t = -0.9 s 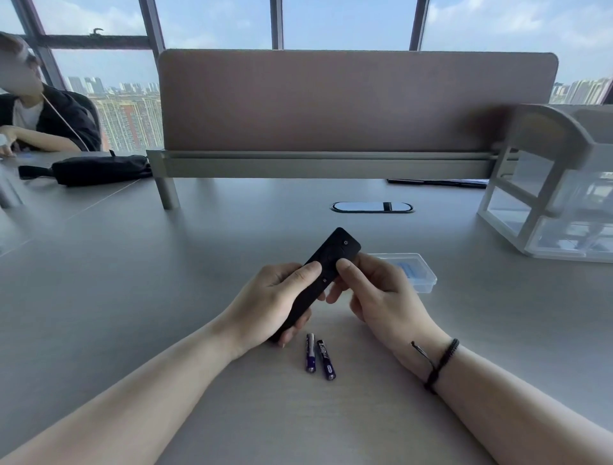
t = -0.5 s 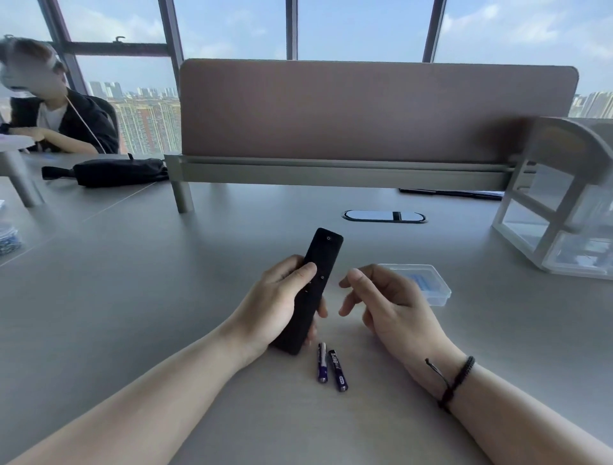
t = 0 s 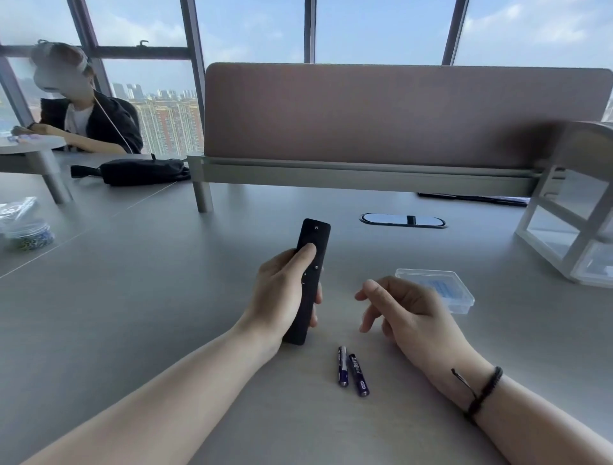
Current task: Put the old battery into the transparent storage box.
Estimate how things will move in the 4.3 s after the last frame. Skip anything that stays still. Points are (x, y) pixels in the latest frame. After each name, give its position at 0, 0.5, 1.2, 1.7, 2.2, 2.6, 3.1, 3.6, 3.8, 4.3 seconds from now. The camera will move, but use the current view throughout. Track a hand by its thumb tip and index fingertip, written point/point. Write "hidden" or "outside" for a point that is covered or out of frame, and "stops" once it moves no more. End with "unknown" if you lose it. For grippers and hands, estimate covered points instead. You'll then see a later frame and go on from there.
black remote control: (308, 282) (306, 291) (297, 299) (290, 305) stops
pair of dark blue batteries: (351, 371) (351, 371) (345, 360) (360, 352) (366, 341) (366, 329) hidden hidden hidden (339, 308)
small transparent storage box: (435, 290) (435, 290) (435, 290) (435, 290) (435, 290) (435, 290) (435, 290) (435, 290) (435, 290) (402, 302)
left hand: (313, 244)/(321, 275) (317, 291)/(291, 247) (328, 271)/(339, 261) (360, 297)/(365, 278) (356, 318)/(362, 301) (360, 324)/(370, 308) (415, 364)/(391, 281) (361, 311)/(363, 301) (359, 303)/(362, 292) (351, 298)/(348, 307)
right hand: (369, 279)/(356, 303) (335, 400)/(325, 327) (333, 401)/(326, 344) (344, 378)/(355, 358) (363, 343)/(352, 344) (371, 334)/(349, 325) (355, 332)/(351, 322) (351, 319)/(336, 309) (357, 298)/(360, 301) (379, 318)/(384, 276)

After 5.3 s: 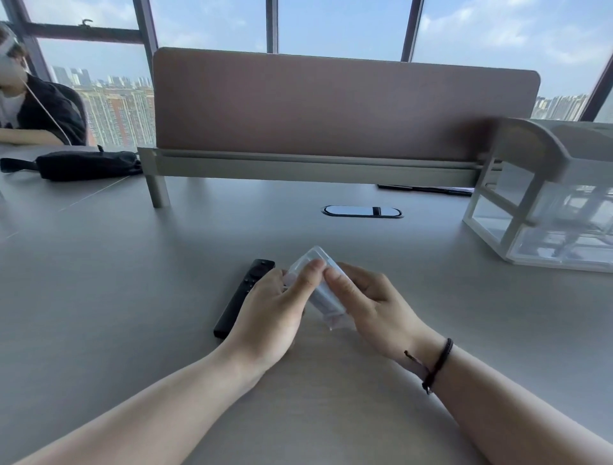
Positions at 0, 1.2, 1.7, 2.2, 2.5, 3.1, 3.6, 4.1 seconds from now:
black remote control: (240, 297) (240, 297) (240, 297) (240, 297) (240, 297) (240, 297) (264, 272) (278, 273)
pair of dark blue batteries: hidden (324, 329) (317, 324) (311, 319) (311, 319) hidden hidden hidden
small transparent storage box: (321, 288) (335, 345) (337, 340) (338, 313) (337, 313) (339, 308) (352, 269) (353, 268)
left hand: (320, 257)/(301, 291) (368, 314)/(337, 318) (368, 356)/(352, 337) (347, 345)/(305, 232) (353, 339)/(346, 285) (348, 335)/(320, 261) (291, 305)/(280, 297) (310, 310)/(298, 294)
right hand: (321, 267)/(312, 295) (330, 260)/(347, 297) (341, 252)/(347, 289) (359, 260)/(343, 266) (322, 301)/(327, 296) (320, 311)/(319, 287) (359, 277)/(345, 251) (357, 283)/(348, 251)

